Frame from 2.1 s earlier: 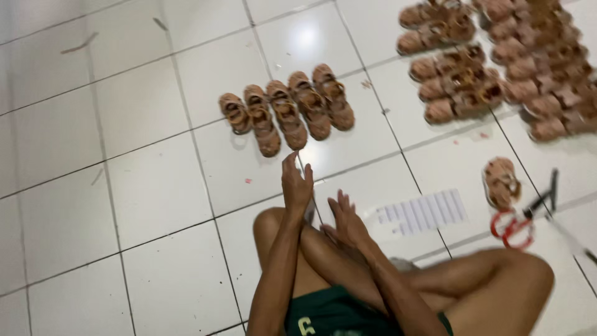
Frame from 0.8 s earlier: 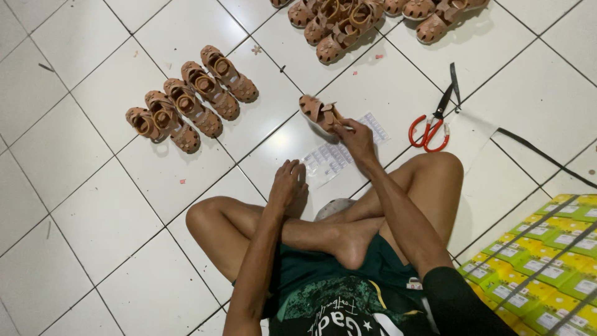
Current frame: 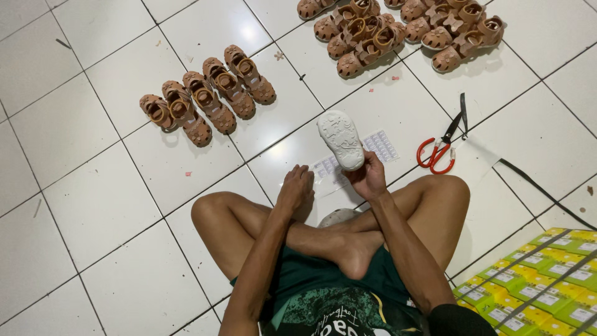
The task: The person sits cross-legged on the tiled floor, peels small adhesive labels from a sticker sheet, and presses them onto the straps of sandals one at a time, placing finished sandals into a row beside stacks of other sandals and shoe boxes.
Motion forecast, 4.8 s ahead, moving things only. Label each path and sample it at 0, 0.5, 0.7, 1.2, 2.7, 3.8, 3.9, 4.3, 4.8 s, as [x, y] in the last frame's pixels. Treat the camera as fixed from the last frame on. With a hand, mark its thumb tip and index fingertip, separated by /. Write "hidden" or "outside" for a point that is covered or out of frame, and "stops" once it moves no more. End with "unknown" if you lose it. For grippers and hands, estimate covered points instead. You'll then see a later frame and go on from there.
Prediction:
tan child's sandal: [341, 140] [336, 140] [340, 149] [358, 148] [307, 149] [307, 149] [307, 149] [316, 146] [327, 170]
white sticker sheet: [371, 152] [371, 152] [371, 152] [371, 152] [344, 179] [371, 167] [383, 164] [468, 223] [468, 223]
left hand: [314, 190]/[314, 169] [322, 195]/[321, 172] [328, 202]/[326, 180] [362, 202]/[362, 181] [325, 198]/[324, 187] [355, 174]/[348, 167] [362, 167]/[349, 149] [329, 159]/[325, 145] [326, 200]/[334, 179]
right hand: [363, 149]/[348, 142] [354, 140]/[346, 142] [361, 149]/[353, 149] [374, 162]/[368, 147] [341, 197]/[346, 183] [372, 174]/[377, 170] [388, 171]/[393, 168] [385, 172]/[386, 168] [380, 183]/[382, 176]

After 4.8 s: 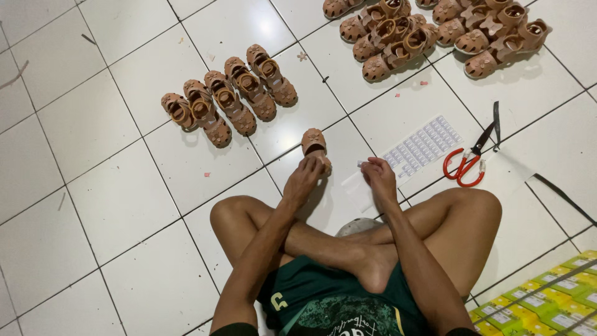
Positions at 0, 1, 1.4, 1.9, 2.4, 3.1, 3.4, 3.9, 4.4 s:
tan child's sandal: [315, 151] [332, 166] [337, 167] [336, 165] [342, 177] stops
small white adhesive label: [360, 164] [333, 173] [334, 174] [336, 170] [343, 182] [338, 184] stops
left hand: [311, 180]/[319, 159] [331, 198]/[331, 179] [333, 190]/[334, 177] [330, 190]/[334, 172] [337, 202]/[340, 187] [332, 204]/[334, 193] stops
right hand: [365, 164]/[368, 158] [337, 169]/[343, 171] [339, 171]/[345, 172] [339, 165]/[345, 165] [347, 178]/[355, 181] [341, 183]/[348, 186] stops

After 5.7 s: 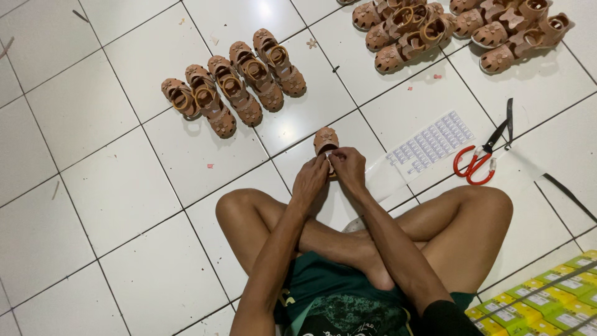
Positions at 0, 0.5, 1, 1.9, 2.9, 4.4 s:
tan child's sandal: [327, 150] [325, 152] [319, 157] [313, 165] [320, 172] [298, 179]
left hand: [324, 170]/[325, 160] [322, 171]/[325, 160] [321, 178]/[321, 165] [314, 182]/[316, 169] [317, 185]/[319, 173] [287, 176]/[295, 170]
right hand: [331, 154]/[335, 151] [329, 152]/[332, 154] [325, 156]/[328, 157] [321, 162]/[325, 161] [323, 165]/[334, 157] [329, 159]/[322, 152]

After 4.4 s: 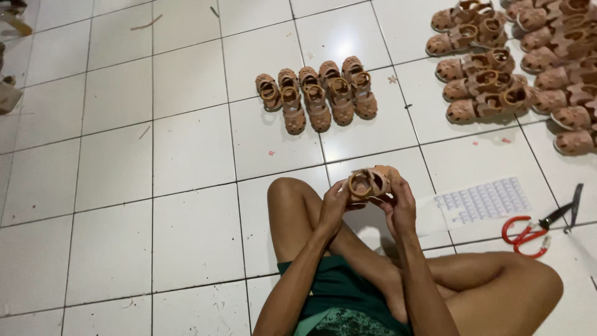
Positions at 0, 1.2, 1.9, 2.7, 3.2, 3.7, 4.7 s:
tan child's sandal: [371, 183] [268, 153] [260, 159] [250, 153] stops
white sticker sheet: [471, 204] [471, 204] [471, 204] [471, 204] [426, 216] [407, 203] [428, 204]
left hand: [350, 184]/[357, 183] [272, 155]/[275, 144] [260, 157]/[255, 149] [342, 216]/[342, 206] [363, 243]/[371, 220] [356, 227]/[354, 204] [385, 238]/[390, 219]
right hand: [396, 181]/[389, 174] [324, 227]/[329, 215] [322, 239]/[327, 227] [401, 245]/[404, 239] [440, 238]/[452, 232] [405, 241]/[413, 237] [467, 222]/[480, 217]

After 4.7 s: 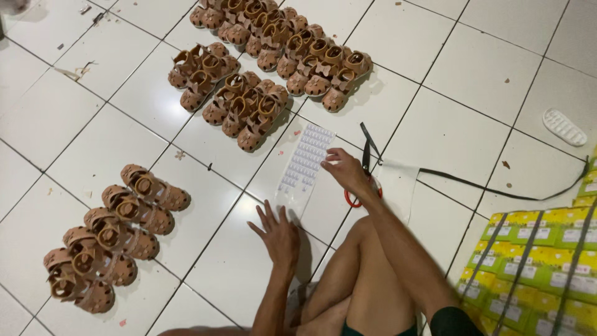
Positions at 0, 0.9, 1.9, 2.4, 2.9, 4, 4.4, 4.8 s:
white sticker sheet: [304, 170] [297, 198] stops
tan child's sandal: [340, 93] [340, 129] [248, 214] [248, 214] [235, 214] [206, 280] [218, 245] [209, 220]
tan child's sandal: [357, 65] [367, 105] [256, 180] [256, 180] [243, 181] [228, 181] stops
left hand: [291, 226]/[281, 209] [308, 234]/[299, 220] [276, 240]/[270, 234] [263, 248]/[251, 241] [250, 227]/[227, 213] [175, 257]/[188, 270] [211, 238]/[221, 231] [206, 223]/[205, 238]
right hand: [322, 164]/[329, 152] [333, 135]/[349, 121] [306, 232]/[309, 218] [291, 242]/[291, 224] [278, 235]/[278, 214] [257, 249]/[239, 246] [263, 259]/[254, 244] [284, 238]/[284, 221]

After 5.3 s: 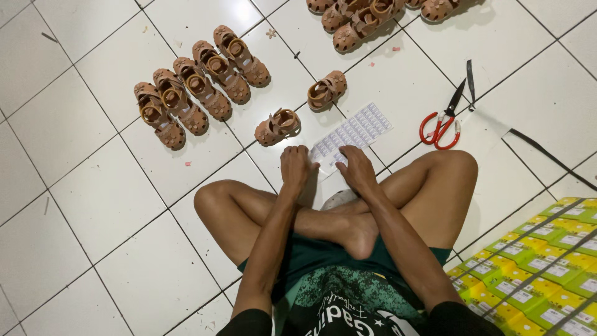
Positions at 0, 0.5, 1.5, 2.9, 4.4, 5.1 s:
tan child's sandal: [277, 128] [277, 128] [283, 120] [307, 132] [312, 134] [327, 135]
left hand: [316, 165]/[307, 150] [324, 161]/[323, 153] [294, 127]/[271, 110] [312, 163]/[311, 139] [306, 160]/[298, 147] [314, 185]/[306, 158]
right hand: [337, 163]/[341, 148] [329, 158]/[336, 144] [348, 147]/[350, 141] [321, 138]/[326, 128] [321, 146]/[334, 120] [332, 172]/[370, 125]

